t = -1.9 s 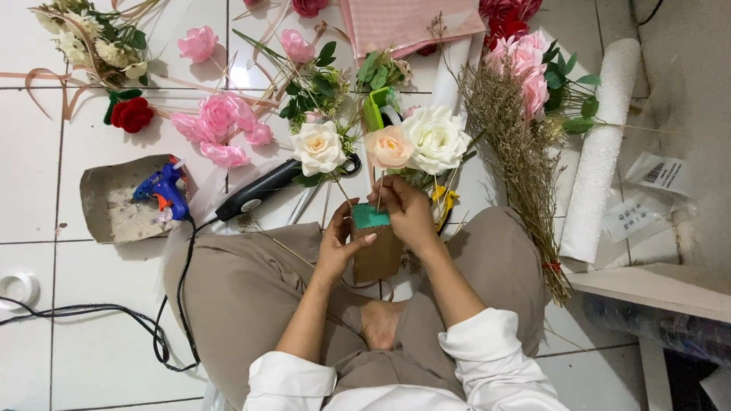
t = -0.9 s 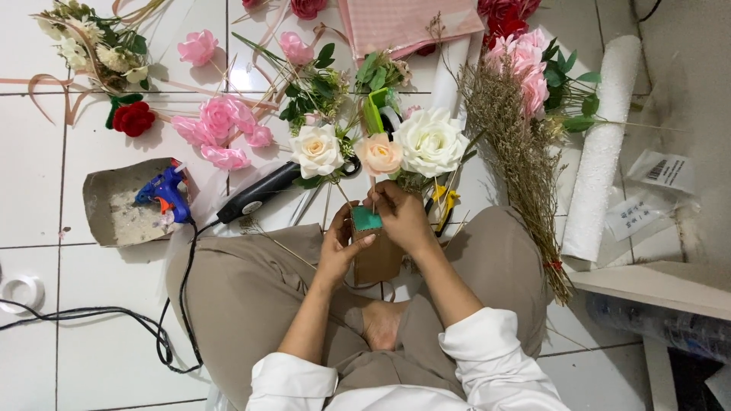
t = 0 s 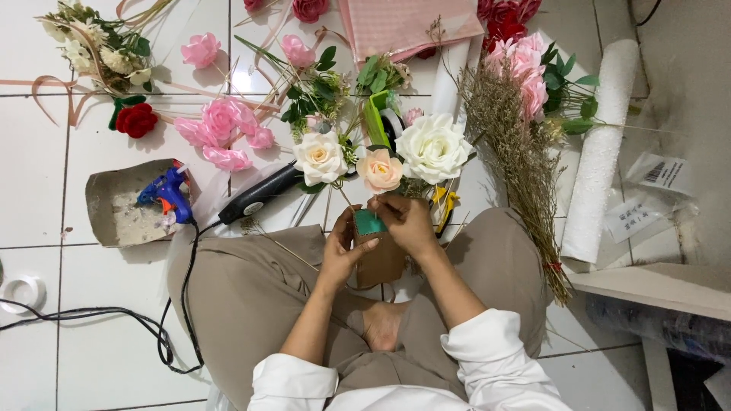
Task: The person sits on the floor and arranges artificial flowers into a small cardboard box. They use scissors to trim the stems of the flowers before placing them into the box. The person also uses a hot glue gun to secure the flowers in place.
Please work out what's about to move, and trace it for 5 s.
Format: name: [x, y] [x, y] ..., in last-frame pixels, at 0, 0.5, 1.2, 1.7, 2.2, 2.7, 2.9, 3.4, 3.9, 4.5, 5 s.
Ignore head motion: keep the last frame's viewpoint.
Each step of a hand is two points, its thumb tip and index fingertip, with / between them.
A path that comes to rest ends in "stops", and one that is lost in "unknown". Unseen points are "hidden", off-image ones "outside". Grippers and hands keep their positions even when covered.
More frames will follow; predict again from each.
open peach rose: [379, 170] [375, 165] [378, 175] [377, 185] [371, 179] [374, 176] [378, 178] [376, 177] [377, 174] [380, 176] [378, 170]
large white rose: [434, 148] [427, 142] [436, 147] [443, 151] [445, 152] [447, 153] [449, 159] [441, 153] [445, 155] [446, 157] [441, 150]
right hand: [372, 209]/[372, 207] [421, 182]/[431, 175] [423, 169]/[431, 147] [429, 170]/[431, 156] [434, 174]/[432, 166] [419, 181]/[422, 177] [422, 176]/[427, 168] [425, 171]/[444, 155] [423, 195]/[429, 176] [400, 171]/[415, 198] [377, 214]/[379, 201]

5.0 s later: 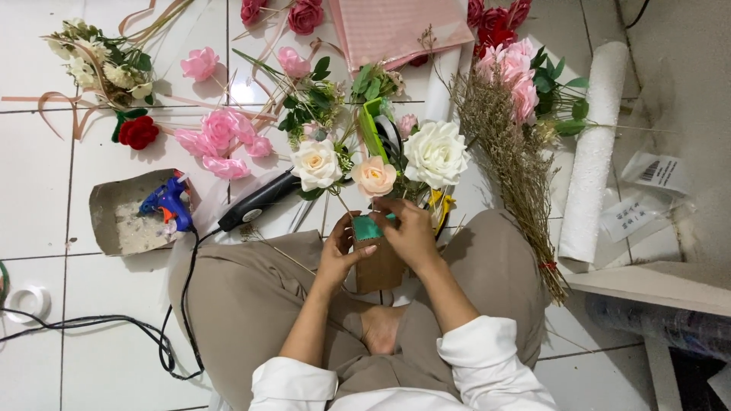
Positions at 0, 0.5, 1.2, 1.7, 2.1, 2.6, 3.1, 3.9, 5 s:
small cardboard box with green foam: [379, 252] [382, 254] [381, 254] [380, 253] [379, 253] [352, 234] [352, 234] [361, 237] [352, 243]
open peach rose: [373, 176] [399, 171] [381, 181] [382, 180] [380, 176] [311, 150] [308, 146] [328, 150] [312, 143]
large white rose: [435, 154] [449, 161] [441, 158] [440, 156] [436, 153] [356, 112] [350, 112] [376, 118] [362, 114]
pink rose with leafy stem: [405, 123] [405, 123] [405, 123] [405, 123] [405, 123] [405, 123] [453, 103] [456, 115] [413, 135]
left hand: [377, 255]/[360, 217] [381, 257]/[365, 219] [381, 255]/[362, 216] [380, 253]/[361, 216] [378, 253]/[360, 216] [345, 227]/[318, 202] [342, 226]/[317, 204] [352, 228]/[329, 201] [339, 222]/[314, 203]
right hand: [374, 219]/[375, 206] [384, 205]/[384, 207] [378, 214]/[379, 215] [378, 215]/[378, 214] [377, 214]/[378, 208] [435, 202]/[437, 198] [441, 190]/[440, 187] [433, 197]/[431, 189] [437, 196]/[434, 202]

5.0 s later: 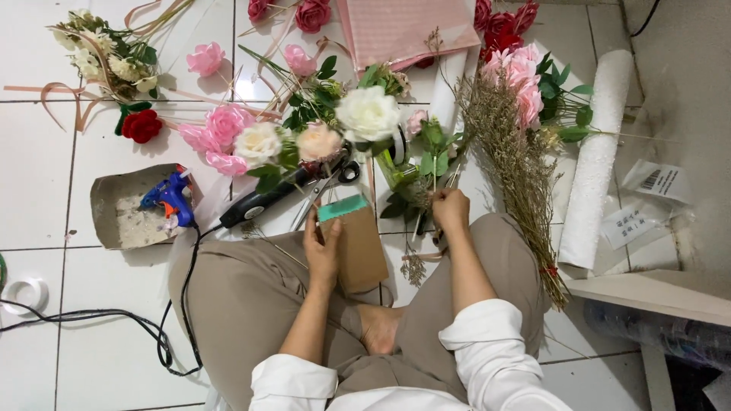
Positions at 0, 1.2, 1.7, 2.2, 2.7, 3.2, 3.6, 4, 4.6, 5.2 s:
open peach rose: [318, 142] [280, 141] [281, 141] [302, 140] [305, 138] [318, 148] stops
large white rose: [368, 114] [325, 110] [325, 110] [348, 112] [350, 114] [357, 126] [351, 135] stops
peach rosebud with leafy stem: hidden [451, 153] [450, 148] [453, 134] [509, 121] [395, 152] [341, 181] [326, 201] [317, 208] [327, 219]
left hand: [341, 221]/[317, 201] [320, 216]/[303, 208] [321, 214]/[303, 209] [331, 215]/[315, 203] [334, 216]/[320, 202] [342, 215]/[322, 211] [331, 221]/[308, 211] [343, 220]/[343, 218] [339, 227]/[332, 217] [331, 231]/[325, 219]
right hand: [438, 199]/[435, 204] [436, 198]/[433, 198] [442, 205]/[443, 207] [456, 199]/[456, 193] [472, 183]/[483, 170] [414, 218]/[411, 207] [389, 228]/[387, 226] [370, 245]/[366, 246] [373, 245]/[366, 243] [370, 257]/[367, 255]

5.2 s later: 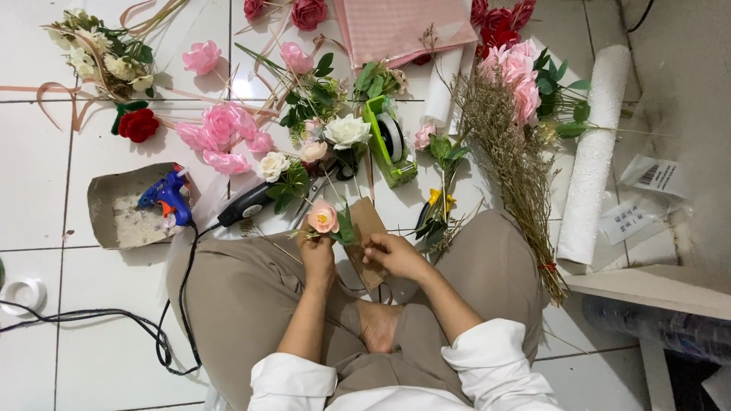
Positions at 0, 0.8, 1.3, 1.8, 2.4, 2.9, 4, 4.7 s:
open peach rose: [312, 150] [312, 150] [312, 150] [312, 150] [312, 150] [312, 150] [327, 148] [356, 156]
large white rose: [346, 131] [346, 131] [346, 131] [346, 131] [346, 131] [346, 131] [378, 112] [411, 125]
peach rosebud with leafy stem: [322, 217] [320, 206] [313, 207] [327, 210] [336, 213] [347, 197] [552, 174] [515, 133]
left hand: [326, 228]/[320, 217] [332, 220]/[323, 212] [329, 216]/[320, 211] [342, 226]/[338, 221] [346, 234]/[345, 230] [339, 238]/[316, 201] [363, 229]/[332, 199] [372, 236]/[340, 202]
right hand: [366, 254]/[362, 253] [370, 258]/[365, 262] [369, 256]/[365, 258] [371, 251]/[369, 254] [374, 250]/[371, 248] [378, 228]/[373, 224] [442, 182]/[439, 176] [427, 182]/[423, 176]

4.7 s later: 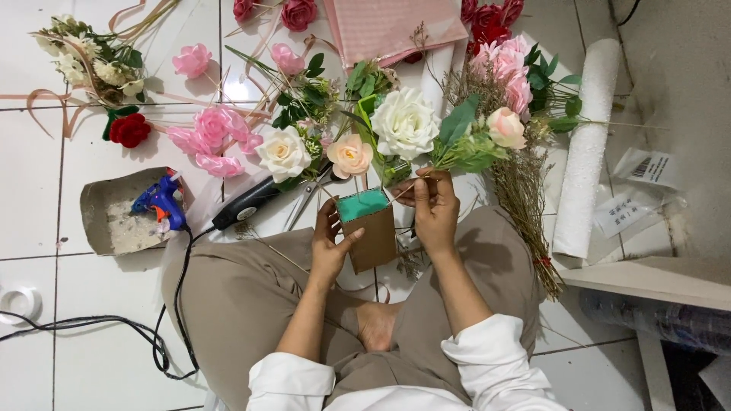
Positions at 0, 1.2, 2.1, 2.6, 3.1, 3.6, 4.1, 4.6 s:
small cardboard box with green foam: [367, 229] [371, 233] [334, 226] [347, 232] [349, 232] [329, 227] [333, 229] [338, 233]
open peach rose: [349, 155] [366, 152] [280, 134] [310, 133] [307, 133] [245, 145] [255, 149] [256, 150]
large white rose: [404, 123] [413, 124] [329, 94] [362, 100] [354, 103] [280, 111] [286, 122] [287, 124]
pink rose with leafy stem: [417, 134] [417, 134] [417, 134] [419, 133] [476, 112] [468, 103] [366, 141] [301, 177]
peach rosebud with leafy stem: [505, 128] [453, 144] [351, 154] [347, 166] [343, 177] [339, 189] stops
left hand: [367, 234]/[335, 201] [370, 234]/[342, 200] [312, 216]/[287, 197] [333, 215]/[308, 197] [333, 214]/[309, 199] [300, 211]/[278, 213] [304, 217]/[267, 220] [347, 219]/[352, 231]
right hand: [421, 180]/[417, 174] [392, 192]/[397, 188] [391, 220]/[399, 214] [438, 194]/[443, 193] [448, 183]/[443, 183] [461, 179]/[455, 169] [403, 197]/[396, 201] [377, 229]/[375, 228]

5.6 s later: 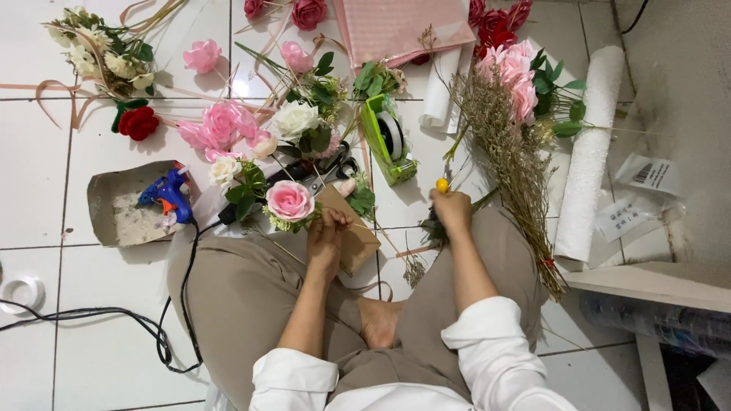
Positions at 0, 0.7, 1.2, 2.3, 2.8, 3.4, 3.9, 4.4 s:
small cardboard box with green foam: [345, 233] [345, 233] [345, 233] [345, 233] [337, 227] [345, 226] [360, 208] [362, 207]
open peach rose: [264, 147] [264, 147] [264, 147] [264, 147] [264, 147] [278, 127] [322, 125] [328, 119]
large white rose: [295, 121] [295, 121] [295, 121] [295, 121] [295, 121] [321, 97] [385, 88] [390, 85]
pink rose with leafy stem: [289, 201] [258, 227] [269, 219] [252, 169] [233, 185] [161, 214] [177, 174] [174, 137]
yellow and black cutting pliers: [443, 186] [390, 242] [385, 237] [412, 210] [415, 198] stops
left hand: [322, 211]/[338, 220] [301, 213]/[320, 218] [316, 210]/[333, 221] [279, 215]/[293, 209] [268, 220]/[281, 217] [236, 217]/[244, 210] [249, 178]/[266, 173] [249, 156]/[266, 154]
right hand: [431, 198]/[440, 205] [417, 260]/[393, 249] [411, 251]/[406, 247] [434, 210]/[434, 214] [364, 227]/[367, 214] [357, 235]/[365, 211] [379, 230]/[381, 195] [380, 230]/[383, 197]

